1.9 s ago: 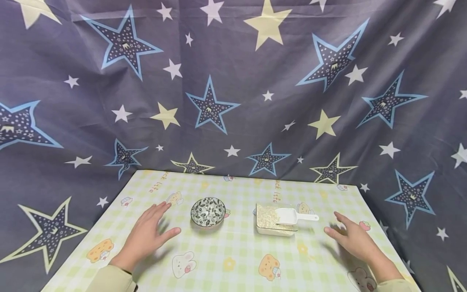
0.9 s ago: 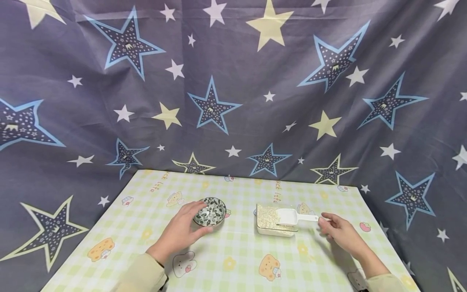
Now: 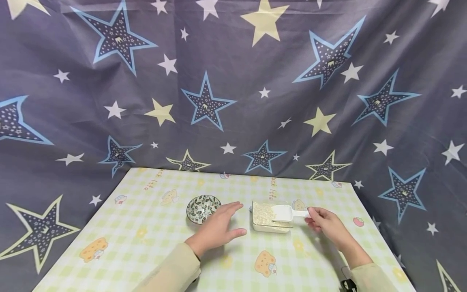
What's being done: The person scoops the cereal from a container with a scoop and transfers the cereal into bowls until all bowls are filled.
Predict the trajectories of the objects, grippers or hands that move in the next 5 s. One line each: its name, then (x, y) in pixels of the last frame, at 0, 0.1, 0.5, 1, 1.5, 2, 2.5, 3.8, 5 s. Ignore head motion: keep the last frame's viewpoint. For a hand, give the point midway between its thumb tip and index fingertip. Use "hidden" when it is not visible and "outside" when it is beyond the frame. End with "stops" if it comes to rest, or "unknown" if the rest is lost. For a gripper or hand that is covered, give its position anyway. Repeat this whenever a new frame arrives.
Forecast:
left hand: (238, 215) (241, 214) (249, 209) (254, 208) stops
right hand: (301, 209) (300, 208) (299, 206) (298, 204) (294, 201) (296, 201) (294, 203) (289, 205) (297, 206)

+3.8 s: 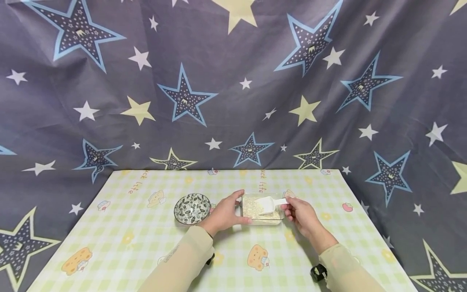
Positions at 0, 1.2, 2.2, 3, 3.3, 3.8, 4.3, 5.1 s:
white plastic scoop: (272, 204) (277, 197) (276, 201) (270, 196) (262, 193) (233, 190) (213, 195) (209, 200)
left hand: (242, 204) (242, 204) (222, 199) (199, 200) (192, 202) (176, 207) (177, 209) (180, 209)
right hand: (278, 198) (285, 198) (286, 198) (280, 193) (272, 190) (246, 187) (226, 190) (221, 192)

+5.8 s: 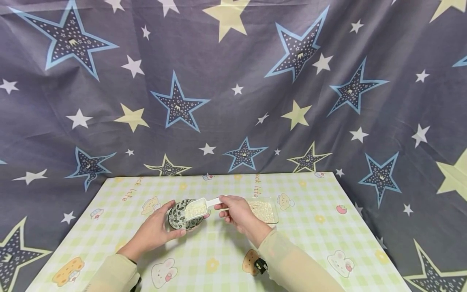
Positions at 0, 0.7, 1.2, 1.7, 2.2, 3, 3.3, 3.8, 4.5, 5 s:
white plastic scoop: (202, 206) (202, 207) (203, 206) (202, 206) (203, 206) (204, 202) (204, 203) (215, 196) (269, 191) (272, 203)
right hand: (213, 198) (212, 198) (210, 197) (210, 196) (208, 196) (206, 197) (209, 194) (226, 189) (277, 185) (278, 193)

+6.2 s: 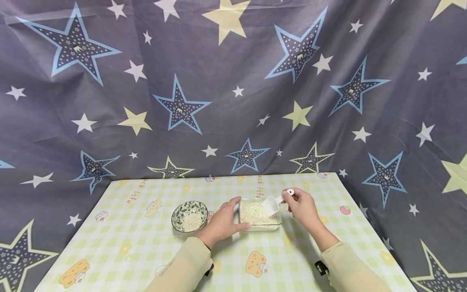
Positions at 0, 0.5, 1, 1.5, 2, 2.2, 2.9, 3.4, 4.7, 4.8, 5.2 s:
white plastic scoop: (274, 204) (272, 207) (272, 206) (273, 205) (273, 201) (273, 200) (272, 197) (260, 191) (203, 205) stops
left hand: (239, 209) (239, 210) (239, 209) (239, 210) (239, 210) (239, 210) (239, 207) (226, 202) (179, 216) stops
right hand: (276, 193) (275, 197) (276, 199) (279, 199) (281, 195) (281, 195) (280, 193) (267, 186) (210, 194) stops

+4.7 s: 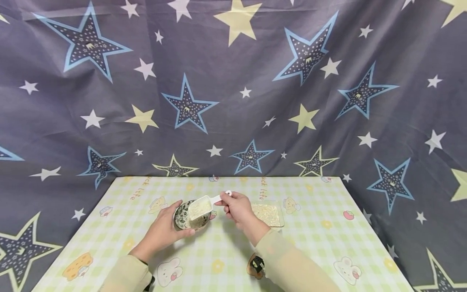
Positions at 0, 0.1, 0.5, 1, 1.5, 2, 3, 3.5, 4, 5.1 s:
white plastic scoop: (207, 204) (205, 206) (205, 205) (205, 204) (206, 203) (205, 202) (210, 200) (256, 188) (284, 195) (279, 206)
left hand: (183, 214) (184, 214) (184, 214) (185, 213) (184, 214) (184, 214) (186, 211) (208, 205) (231, 208) (241, 211)
right hand: (214, 194) (212, 194) (211, 194) (210, 193) (209, 192) (206, 195) (216, 190) (264, 181) (290, 187) (278, 195)

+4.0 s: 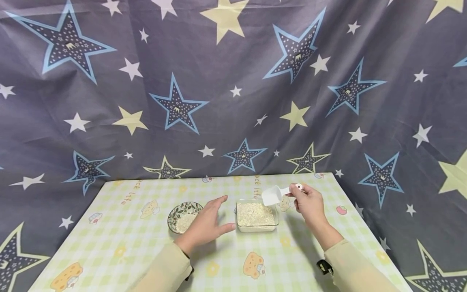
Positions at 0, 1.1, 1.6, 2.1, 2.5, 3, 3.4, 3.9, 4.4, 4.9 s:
white plastic scoop: (277, 194) (273, 205) (272, 208) (270, 211) (270, 212) (270, 209) (271, 207) (272, 200) (266, 194) (237, 192)
left hand: (225, 209) (235, 211) (236, 210) (236, 210) (235, 210) (235, 211) (235, 211) (235, 210) (224, 205) (184, 212)
right hand: (283, 185) (271, 193) (272, 196) (273, 201) (275, 201) (276, 203) (278, 202) (281, 199) (275, 192) (246, 187)

